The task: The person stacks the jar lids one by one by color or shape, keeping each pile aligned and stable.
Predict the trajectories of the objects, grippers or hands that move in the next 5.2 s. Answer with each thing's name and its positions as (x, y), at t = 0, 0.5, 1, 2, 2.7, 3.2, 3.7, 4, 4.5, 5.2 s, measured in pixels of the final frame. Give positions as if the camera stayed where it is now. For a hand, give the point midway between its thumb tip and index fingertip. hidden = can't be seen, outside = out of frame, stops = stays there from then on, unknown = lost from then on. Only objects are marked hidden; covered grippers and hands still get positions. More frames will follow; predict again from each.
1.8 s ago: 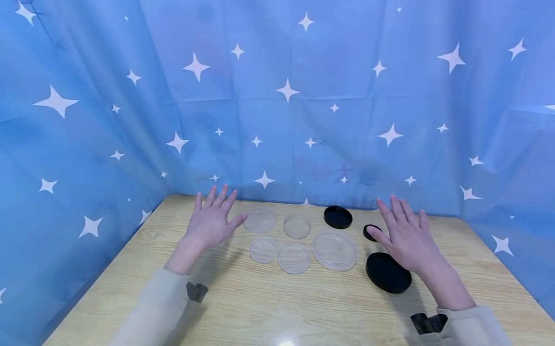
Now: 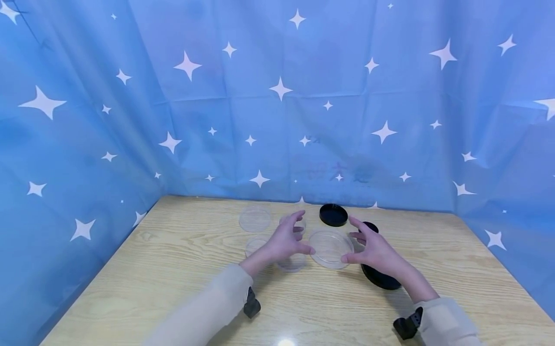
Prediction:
large clear plastic lid: (330, 249) (330, 249) (333, 249) (334, 250) (336, 251) (337, 244) (330, 245) (315, 257) (287, 286) (268, 301)
left hand: (317, 229) (323, 236) (323, 237) (325, 243) (326, 246) (326, 241) (318, 243) (302, 255) (271, 284) (252, 296)
right hand: (352, 237) (352, 242) (352, 247) (354, 252) (356, 251) (358, 245) (353, 247) (338, 259) (311, 286) (293, 297)

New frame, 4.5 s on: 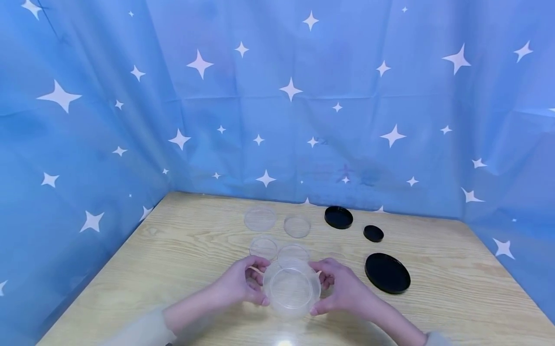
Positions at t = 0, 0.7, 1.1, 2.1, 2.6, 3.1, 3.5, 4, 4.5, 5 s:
large clear plastic lid: (291, 286) (272, 300) stops
left hand: (276, 283) (257, 295) (255, 294) (246, 225) (246, 216) (252, 214) (255, 214) (252, 216) (248, 218) (244, 220)
right hand: (316, 287) (298, 297) (297, 297) (286, 228) (278, 224) (278, 221) (278, 219) (276, 219) (272, 219) (268, 219)

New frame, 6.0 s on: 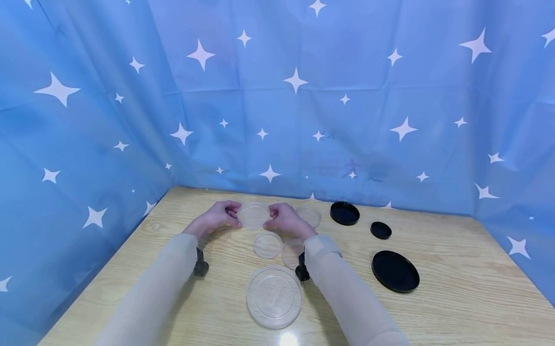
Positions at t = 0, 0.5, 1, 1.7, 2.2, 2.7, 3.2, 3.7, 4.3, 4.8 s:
medium clear plastic lid: (253, 214) (253, 214) (251, 211) (262, 225) (272, 259) (274, 288) (273, 291) stops
left hand: (248, 216) (247, 215) (245, 213) (253, 228) (260, 262) (262, 287) (261, 291) (260, 289) (279, 249) (290, 243)
right hand: (275, 222) (272, 215) (272, 210) (285, 227) (298, 262) (299, 293) (297, 295) (297, 289) (319, 256) (322, 251)

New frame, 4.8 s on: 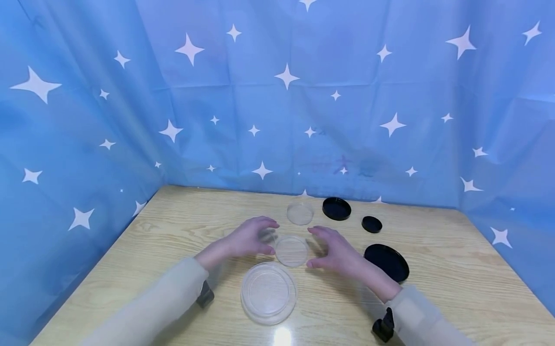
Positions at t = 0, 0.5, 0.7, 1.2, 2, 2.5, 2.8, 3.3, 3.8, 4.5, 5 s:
smaller clear plastic lid: (291, 250) (291, 250) (291, 250) (291, 250) (292, 250) (291, 240) (288, 236) (276, 255) (267, 275) (265, 285) (264, 286)
left hand: (284, 239) (286, 244) (286, 245) (286, 245) (289, 246) (286, 237) (283, 234) (272, 254) (265, 274) (260, 287) (259, 286)
right hand: (315, 246) (313, 247) (313, 249) (311, 250) (310, 248) (307, 239) (305, 237) (295, 256) (286, 276) (281, 287) (280, 286)

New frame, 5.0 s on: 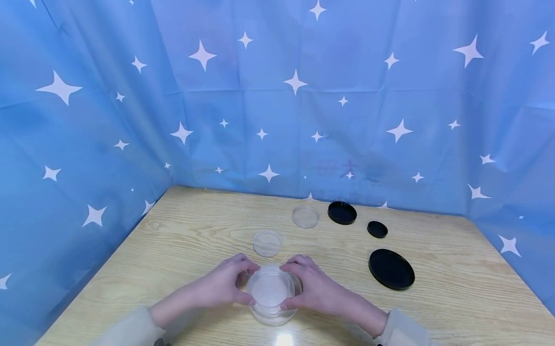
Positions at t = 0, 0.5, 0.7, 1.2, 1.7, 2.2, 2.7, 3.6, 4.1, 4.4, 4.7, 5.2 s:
left hand: (264, 287) (264, 280) (264, 266) (263, 241) (276, 222) (293, 213) (303, 215) (306, 216) (306, 216) (305, 215) (303, 212) (291, 219)
right hand: (285, 287) (289, 276) (293, 263) (308, 245) (320, 227) (325, 219) (324, 221) (322, 220) (321, 220) (321, 218) (319, 216) (311, 223)

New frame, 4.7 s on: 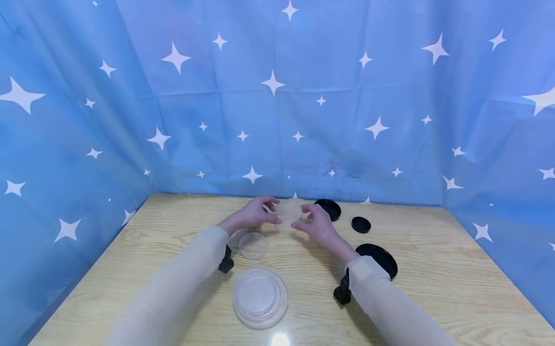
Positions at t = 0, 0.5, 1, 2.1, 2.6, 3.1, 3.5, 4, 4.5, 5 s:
small clear plastic lid: (289, 211) (279, 219) (267, 243) (255, 286) stops
left hand: (287, 212) (275, 220) (261, 245) (249, 290) (247, 292) (248, 291) (249, 291) (249, 291) (249, 291) (247, 285)
right hand: (304, 215) (295, 222) (287, 245) (274, 288) (272, 289) (271, 289) (272, 289) (272, 288) (272, 288) (273, 279)

